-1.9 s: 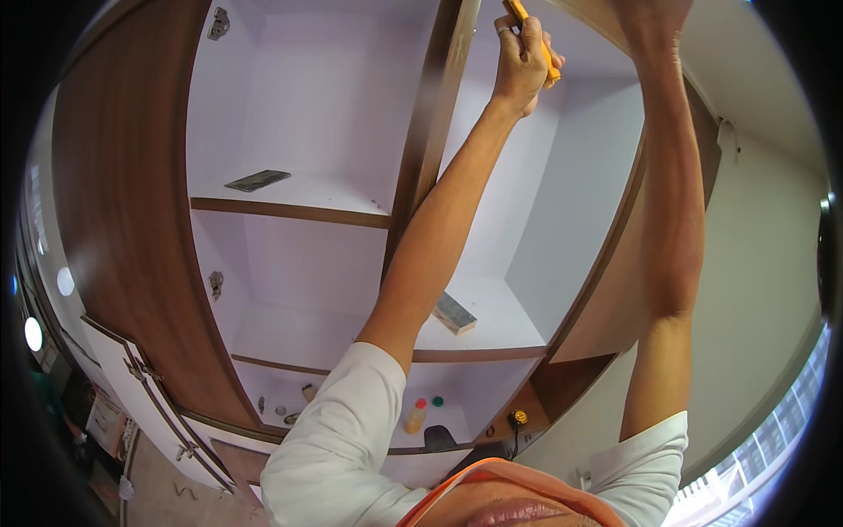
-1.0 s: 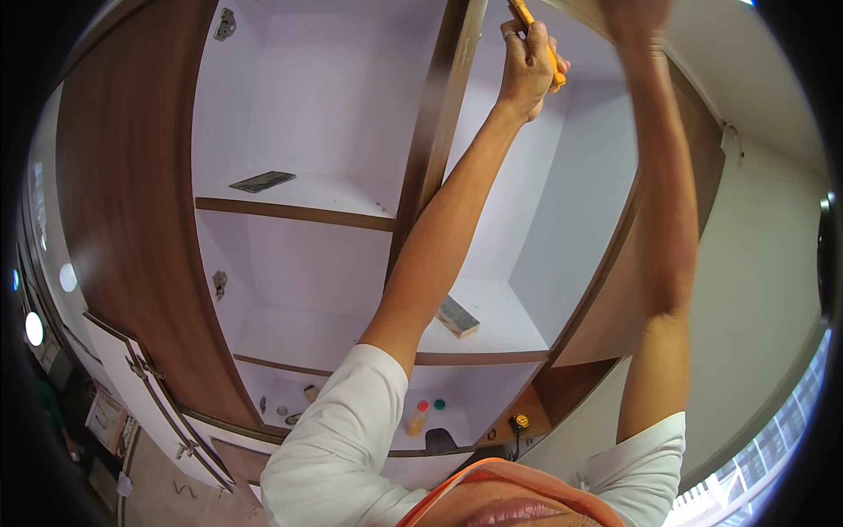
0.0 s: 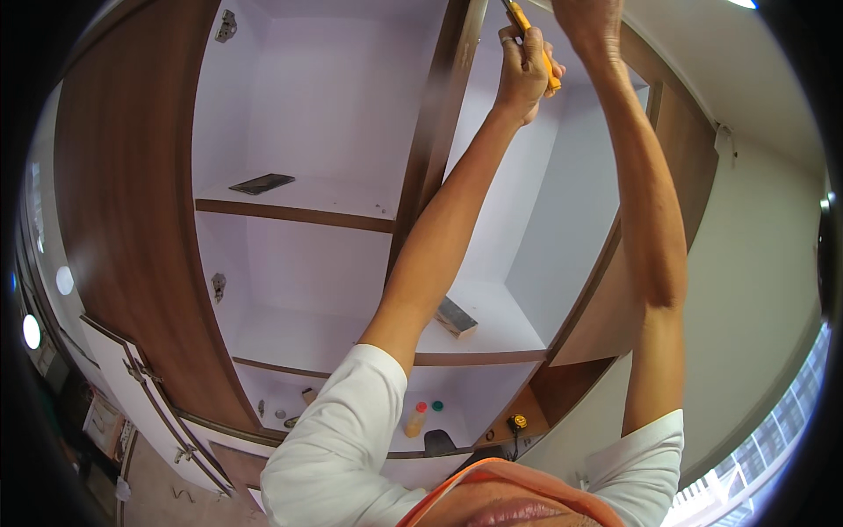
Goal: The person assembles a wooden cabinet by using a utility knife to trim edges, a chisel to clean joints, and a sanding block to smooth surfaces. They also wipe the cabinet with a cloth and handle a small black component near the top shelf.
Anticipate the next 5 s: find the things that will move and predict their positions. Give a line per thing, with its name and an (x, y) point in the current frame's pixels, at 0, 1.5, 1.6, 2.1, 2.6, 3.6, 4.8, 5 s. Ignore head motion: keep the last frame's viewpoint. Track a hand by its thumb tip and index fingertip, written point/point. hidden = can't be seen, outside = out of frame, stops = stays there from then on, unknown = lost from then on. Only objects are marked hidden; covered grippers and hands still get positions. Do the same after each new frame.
yellow utility knife: (531, 41) (535, 49) (527, 45) (577, 55) (472, 51) (253, 112) (303, 446) (307, 448)
metal file with wooden handle: hidden (741, 263) (681, 302) (569, 305) (512, 314) (506, 323) stops
left hand: (539, 31)/(527, 32) (534, 30)/(534, 37) (525, 28)/(527, 35) outside outside (278, 120)/(275, 115) (313, 458)/(311, 457) (317, 461)/(315, 462)
right hand: outside (672, 255)/(667, 244) (628, 316)/(620, 313) (558, 318)/(561, 317) (509, 314)/(510, 313) (518, 228)/(524, 218) outside (507, 2)/outside

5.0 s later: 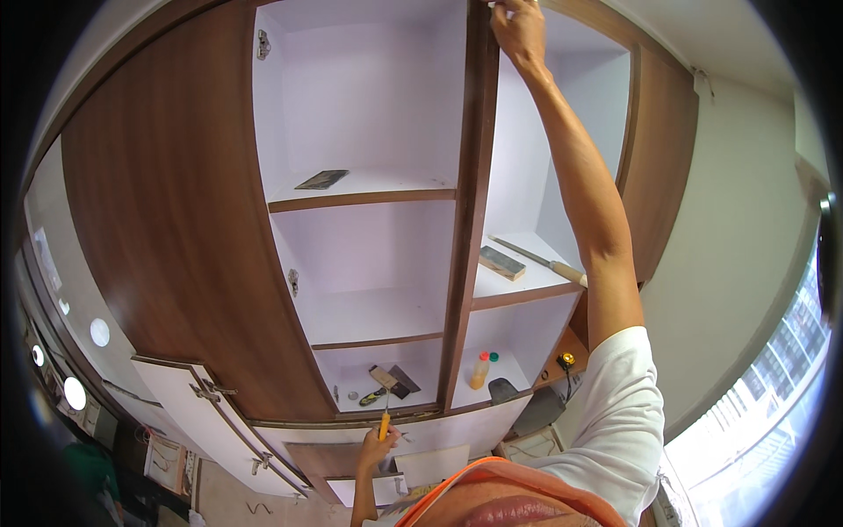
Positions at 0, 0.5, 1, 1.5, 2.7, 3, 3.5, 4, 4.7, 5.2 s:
yellow utility knife: (385, 424) (377, 442) (378, 439) (382, 440) (392, 437) (393, 449) (379, 457) (400, 458) (444, 454) (431, 449)
metal file with wooden handle: (543, 262) (543, 262) (543, 262) (543, 262) (543, 262) (543, 262) (543, 262) (543, 262) (524, 249) (600, 209)
left hand: (397, 434)/(395, 436) (391, 448)/(389, 449) (391, 447)/(389, 447) (394, 449)/(392, 450) (403, 447)/(401, 447) (405, 458)/(403, 459) (391, 465)/(389, 466) (416, 460)/(413, 460) (458, 457)/(453, 459) (444, 455)/(440, 455)
right hand: (496, 2)/outside outside outside outside outside outside outside (514, 142)/(514, 131) (521, 255)/(518, 247) (581, 181)/(578, 181)

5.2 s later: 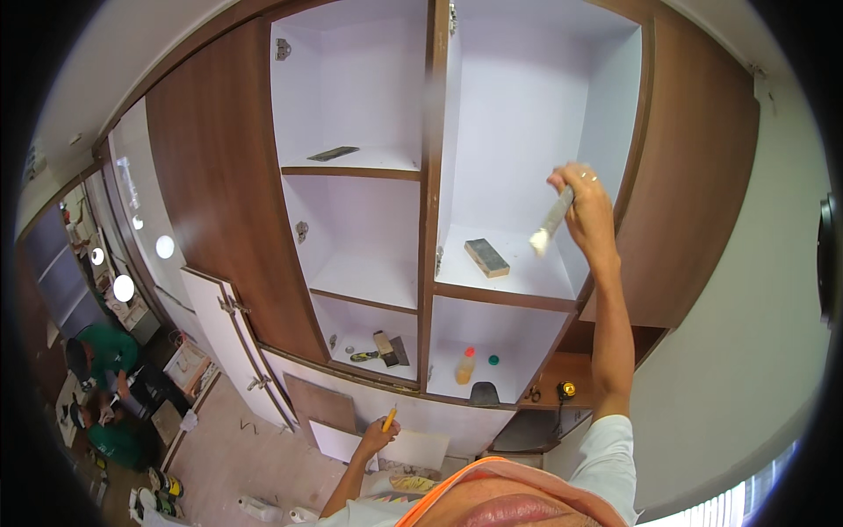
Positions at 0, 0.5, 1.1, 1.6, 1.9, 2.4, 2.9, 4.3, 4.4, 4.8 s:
yellow utility knife: (390, 419) (380, 422) (355, 431) (353, 428) (357, 432) (356, 439) (370, 442) (398, 464) (395, 461) (419, 447)
metal file with wooden handle: (560, 208) outside outside outside outside (557, 244) (536, 260) (532, 266) stops
brown hinged cabinet door with white inside: (692, 184) (692, 184) (692, 184) (692, 184) (692, 184) (692, 184) (692, 184) (669, 252) (701, 276) (720, 300)
left hand: (398, 429)/(396, 428) (381, 435)/(381, 434) (364, 438)/(364, 438) (360, 437)/(360, 436) (362, 443)/(362, 441) (358, 447)/(359, 448) (376, 449)/(376, 450) (404, 472)/(402, 474) (403, 467)/(399, 471) (421, 456)/(418, 458)
right hand: (557, 177)/(560, 178) outside outside outside outside (555, 251)/(560, 244) (539, 259)/(539, 247) (627, 348)/(617, 338) (644, 376)/(632, 377) (673, 400)/(661, 398)

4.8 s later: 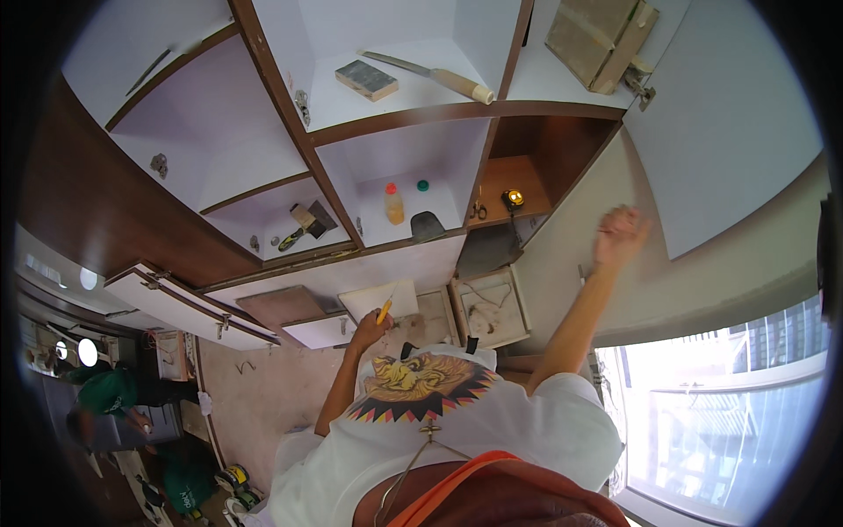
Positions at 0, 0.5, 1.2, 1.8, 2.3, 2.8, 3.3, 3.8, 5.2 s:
yellow utility knife: (385, 311) (361, 342) (333, 340) (334, 339) (335, 333) (336, 327) (342, 357) (361, 335) (328, 330)
brown hinged cabinet door with white inside: (724, 125) (724, 125) (724, 125) (724, 125) (724, 125) (705, 157) (677, 95) (664, 5) (664, 5)
left hand: (391, 320)/(388, 322) (370, 346)/(371, 348) (342, 346)/(344, 347) (344, 342)/(345, 343) (343, 339)/(343, 340) (342, 336)/(342, 336) (348, 363)/(347, 365) (369, 344)/(369, 343) (336, 334)/(337, 335)
right hand: (646, 217)/(632, 214) (544, 47)/(559, 43) (526, 50)/(547, 49) (519, 29)/(547, 34) (542, 74)/(571, 73) (649, 232)/(661, 244) (571, 218)/(597, 213) (370, 88)/(374, 65) unknown

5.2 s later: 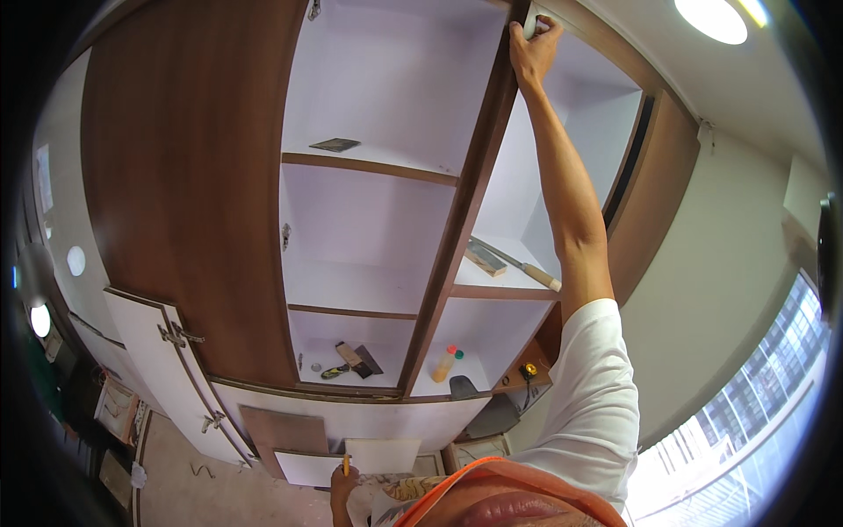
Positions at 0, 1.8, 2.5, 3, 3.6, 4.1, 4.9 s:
yellow utility knife: (346, 464) (348, 459) (340, 275) (343, 274) (348, 278) stops
metal file with wooden handle: (516, 263) (516, 263) (511, 263) (531, 254) (572, 95) (576, 81) (588, 71)
left hand: (355, 468)/(355, 470) (352, 465)/(357, 467) (339, 286)/(331, 270) (345, 281)/(341, 266) (353, 285)/(349, 272) stops
right hand: (514, 19)/(540, 21) (523, 166)/(529, 149) (521, 274)/(525, 261) (534, 260)/(538, 255) (588, 126)/(570, 94) (593, 104)/(575, 77) (599, 88)/(585, 63)

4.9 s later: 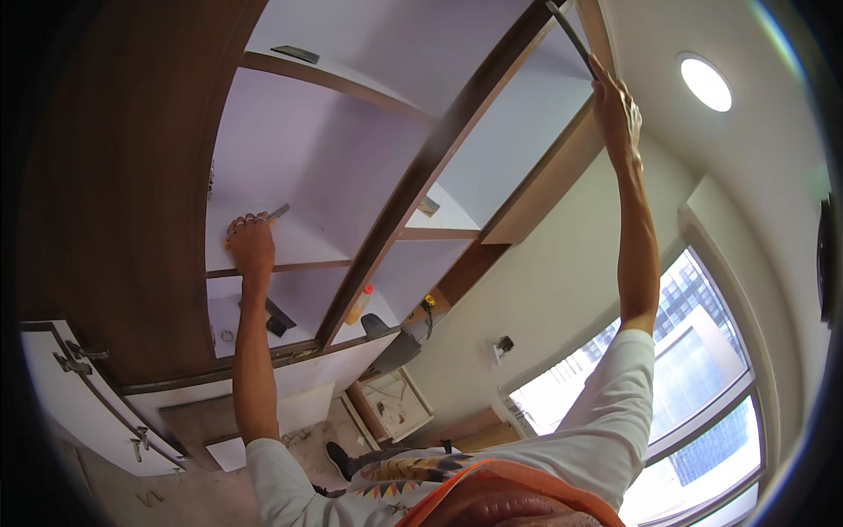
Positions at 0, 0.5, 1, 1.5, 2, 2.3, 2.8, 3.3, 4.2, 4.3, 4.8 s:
metal file with wooden handle: (585, 55) (593, 26) (575, 62) (579, 59) (556, 63) (569, 53) (544, 88) (539, 96) (553, 67) (545, 80) (519, 117)
right hand: (596, 77)/(593, 53) (603, 57)/(601, 33) (591, 89)/(587, 61) (587, 89)/(584, 62) (571, 97)/(564, 69) (579, 85)/(573, 57) (559, 115)/(551, 87) (558, 127)/(552, 100) (567, 106)/(561, 77) (562, 115)/(553, 86) (548, 142)/(538, 112)

